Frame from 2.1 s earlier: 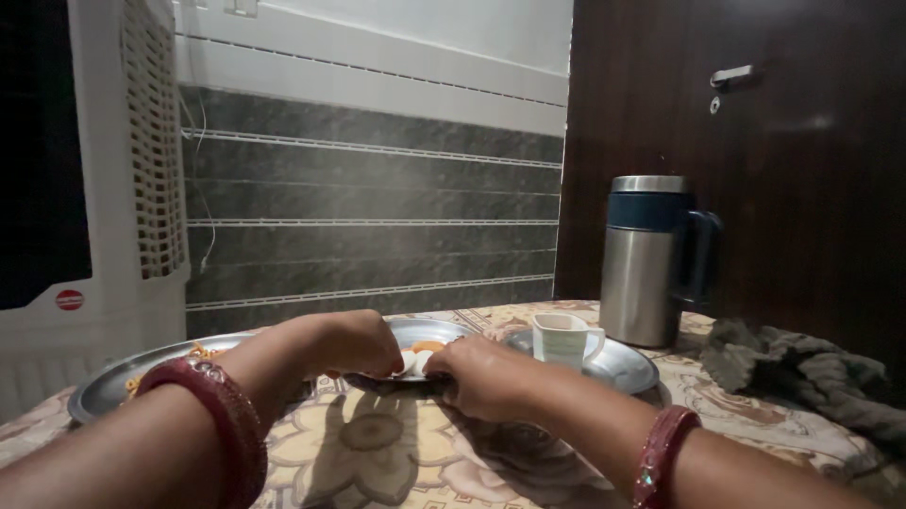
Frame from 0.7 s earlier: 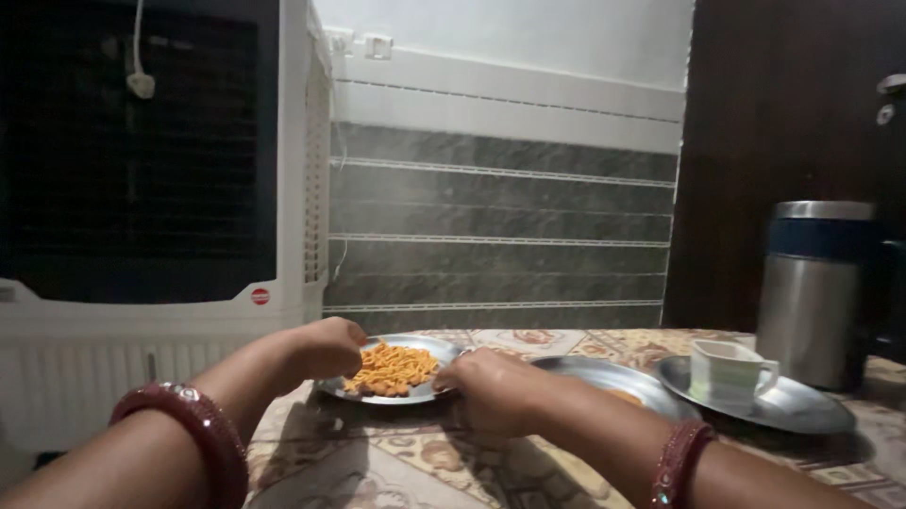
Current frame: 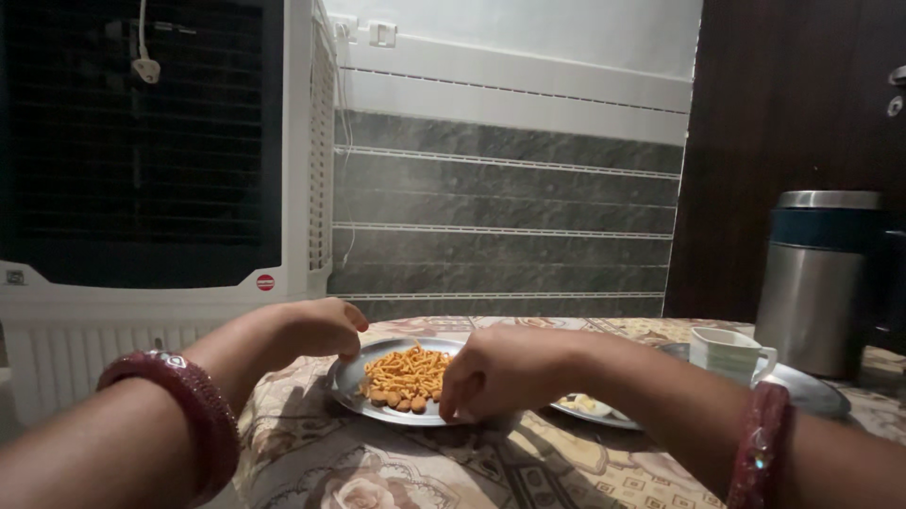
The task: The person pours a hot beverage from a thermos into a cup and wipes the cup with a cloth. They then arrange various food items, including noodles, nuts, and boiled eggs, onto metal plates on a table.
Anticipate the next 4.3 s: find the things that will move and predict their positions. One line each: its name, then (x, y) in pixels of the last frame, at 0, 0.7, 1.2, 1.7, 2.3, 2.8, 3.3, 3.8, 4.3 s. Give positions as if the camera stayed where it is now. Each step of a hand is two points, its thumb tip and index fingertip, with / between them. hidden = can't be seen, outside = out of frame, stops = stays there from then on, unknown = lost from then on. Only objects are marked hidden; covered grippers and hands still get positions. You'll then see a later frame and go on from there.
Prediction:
steel plate of noodles: (411, 382) (414, 390) (419, 394) (413, 394) (419, 393) (398, 398) (428, 368) stops
handful of almonds: (399, 402) (399, 402) (382, 398) (379, 407) (397, 393) (377, 414) (452, 366) (500, 359) (507, 356)
left hand: (345, 358)/(365, 332) (340, 352)/(356, 338) (358, 354)/(376, 333) (362, 347)/(376, 335) (363, 335)/(374, 332) (361, 337)/(372, 333) (413, 353)/(418, 344) (435, 406)/(438, 384) (463, 355)/(460, 355)
right hand: (471, 411)/(449, 410) (453, 366)/(447, 349) (407, 400)/(403, 391) (397, 423)/(387, 421) (395, 387)/(387, 381) (379, 421)/(365, 413) (448, 358)/(450, 359) (483, 353)/(490, 357) (489, 346)/(492, 350)

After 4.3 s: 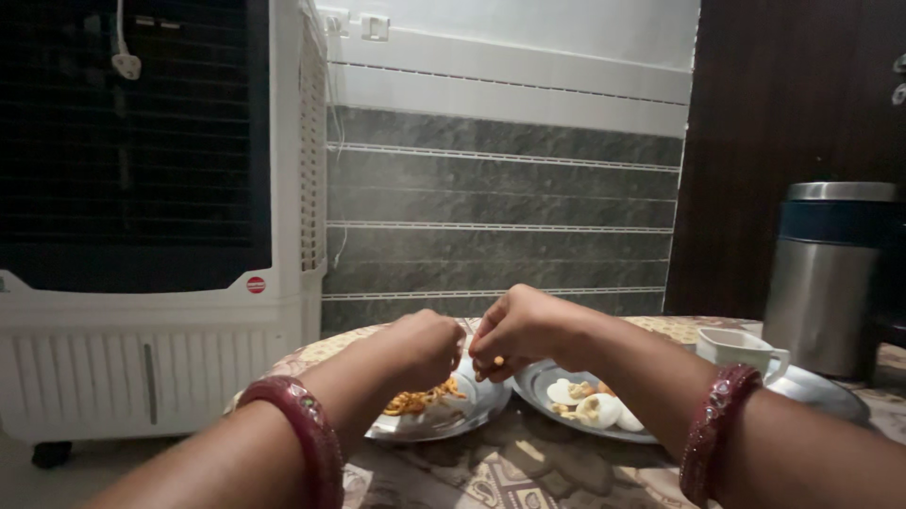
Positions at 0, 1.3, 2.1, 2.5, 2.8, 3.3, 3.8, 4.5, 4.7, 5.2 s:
handful of almonds: (493, 365) (564, 376) stops
boiled egg half: (563, 392) (563, 392) (563, 392) (563, 392) (563, 392) (563, 392) (563, 392) (536, 405) (548, 412) (573, 413)
left hand: (448, 362)/(446, 361) (532, 365)/(527, 355) (542, 407)/(524, 395) (534, 374)/(517, 366) (525, 372)/(511, 363) (538, 376)/(525, 358) (550, 380)/(532, 355) (541, 408)/(517, 402) (543, 410)/(527, 407) (527, 364)/(515, 353)
right hand: (474, 353)/(477, 357) (551, 373)/(550, 366) (571, 404)/(574, 399) (555, 396)/(563, 389) (564, 364)/(565, 361) (560, 374)/(557, 361) (578, 369)/(574, 360) (571, 413)/(570, 403) (575, 405)/(572, 394) (551, 372)/(553, 357)

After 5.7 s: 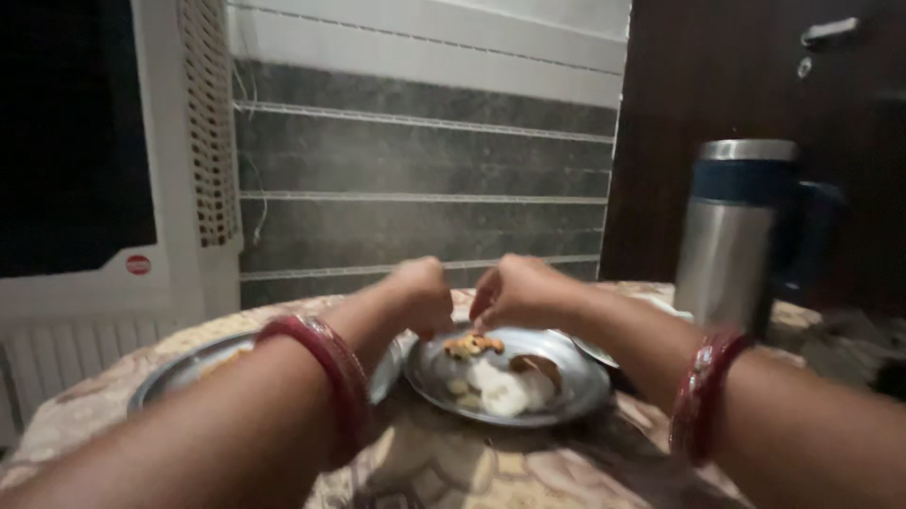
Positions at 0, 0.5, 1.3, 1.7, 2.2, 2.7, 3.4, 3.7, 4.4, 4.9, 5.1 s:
boiled egg half: (483, 376) (483, 376) (483, 376) (483, 376) (483, 376) (486, 377) (523, 354) (527, 352) (535, 348) stops
boiled egg half: (504, 394) (504, 394) (504, 394) (504, 394) (504, 394) (504, 394) (504, 394) (525, 400) (493, 332) (526, 340) (520, 341)
boiled egg half: (535, 389) (535, 389) (535, 389) (535, 389) (535, 389) (535, 389) (535, 389) (565, 390) (557, 318) (556, 329) (546, 338)
left hand: (444, 336)/(431, 326) (452, 307)/(440, 305) (499, 360)/(478, 349) (481, 376)/(462, 373) (483, 365)/(465, 369) (487, 346)/(474, 357) (515, 381)/(496, 378) (529, 402)/(486, 386) (498, 329)/(476, 331) (523, 337)/(516, 339) (509, 337)/(500, 336)
right hand: (482, 331)/(475, 319) (529, 350)/(515, 331) (559, 344)/(529, 329) (544, 360)/(495, 368) (580, 371)/(529, 368) (479, 388)/(489, 356) (525, 360)/(533, 347) (556, 382)/(541, 362) (555, 327)/(571, 308) (557, 342)/(569, 323) (551, 344)/(564, 328)

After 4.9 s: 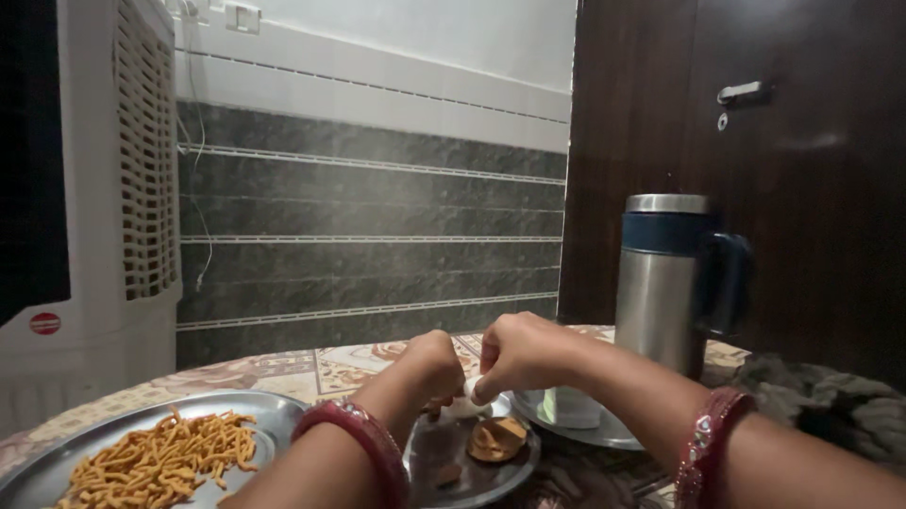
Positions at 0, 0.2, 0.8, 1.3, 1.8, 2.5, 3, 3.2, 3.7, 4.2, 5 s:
steel plate of eggs and nuts: (460, 452) (460, 452) (460, 452) (460, 452) (460, 452) (460, 452) (460, 452) (460, 452) (448, 442) (430, 434) (388, 431)
steel plate with a cup: (587, 417) (587, 417) (587, 417) (587, 417) (587, 417) (587, 417) (587, 417) (587, 417) (587, 400) (570, 393) (575, 371)
boiled egg half: (478, 392) (469, 402) hidden hidden hidden hidden hidden (485, 418) hidden hidden hidden
left hand: (458, 395)/(451, 397) (445, 394)/(436, 394) (381, 458)/(359, 442) (388, 448)/(363, 432) (404, 446)/(381, 436) (407, 415)/(402, 417) (375, 396)/(379, 394) (388, 412)/(391, 399) (497, 476)/(476, 455) (457, 468)/(440, 455) (313, 391)/(319, 383)
right hand: (484, 403)/(498, 381) (479, 405)/(494, 386) (453, 477)/(434, 457) (405, 436)/(401, 417) (395, 412)/(380, 410) (426, 405)/(419, 404) (427, 413)/(410, 398) (478, 378)/(463, 373) (606, 438)/(595, 424) (604, 428)/(598, 426) (423, 438)/(406, 409)

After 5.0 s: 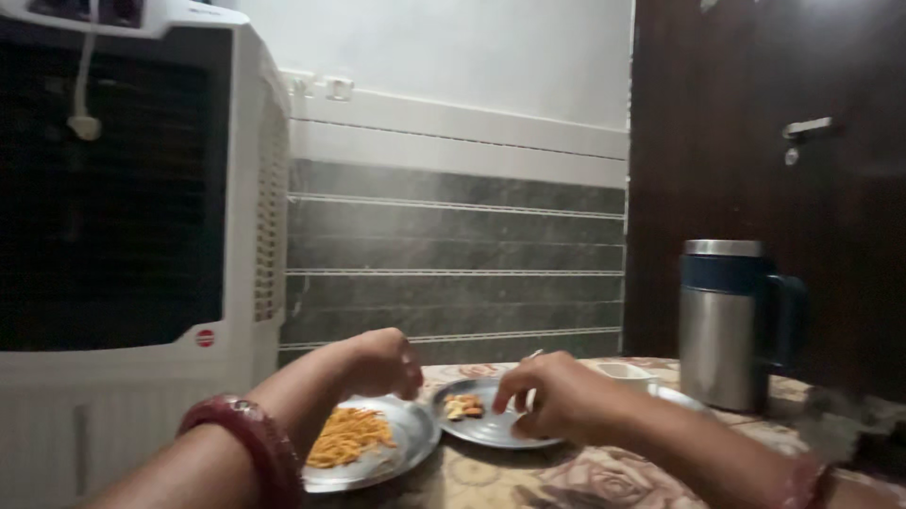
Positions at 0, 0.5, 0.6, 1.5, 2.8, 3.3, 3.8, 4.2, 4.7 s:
steel plate of noodles: (354, 441) (337, 438) (336, 437) (328, 449) stops
pile of orange noodles: (348, 436) (348, 436) (348, 436) (316, 438) (320, 449) (329, 459) (329, 459) (324, 455) (322, 457)
left hand: (414, 398)/(417, 391) (283, 483)/(310, 449) (278, 486)/(303, 450) (322, 425)/(320, 404) (306, 437)/(284, 422) (321, 405)/(312, 414) (299, 410)/(299, 417) (277, 485)/(254, 471) (302, 457)/(280, 438)
right hand: (516, 437)/(500, 413) (406, 480)/(391, 468) (405, 483)/(389, 472) (428, 423)/(399, 418) (375, 404)/(362, 401) (372, 402)/(348, 405) (360, 410)/(342, 403) (367, 477)/(381, 442) (361, 439)/(367, 395)

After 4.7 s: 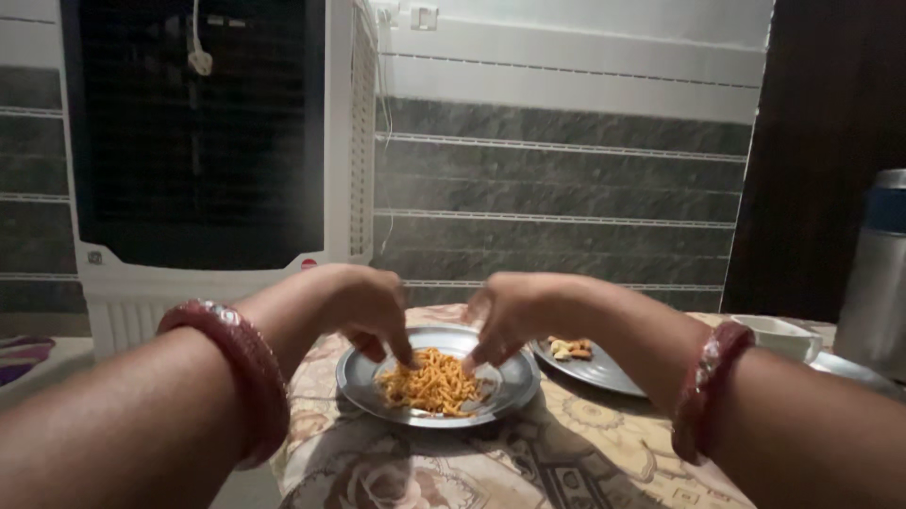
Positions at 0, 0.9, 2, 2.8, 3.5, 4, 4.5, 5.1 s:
steel plate of eggs and nuts: (602, 365) (602, 365) (602, 365) (628, 360) (633, 362) (628, 368) (616, 378) (619, 379)
pile of orange noodles: (432, 383) (414, 368) (491, 365) stops
left hand: (412, 381)/(389, 362) (404, 343)/(408, 344) (560, 317)/(565, 326) (555, 361)/(550, 360) (570, 356)/(565, 357) (575, 330)/(567, 335) (557, 333)/(555, 333) (564, 366)/(560, 357)
right hand: (469, 371)/(469, 330) (465, 355)/(454, 353) (647, 326)/(608, 318) (679, 369)/(667, 342) (667, 352)/(640, 338) (686, 367)/(626, 330) (665, 369)/(606, 335) (588, 373)/(565, 341)

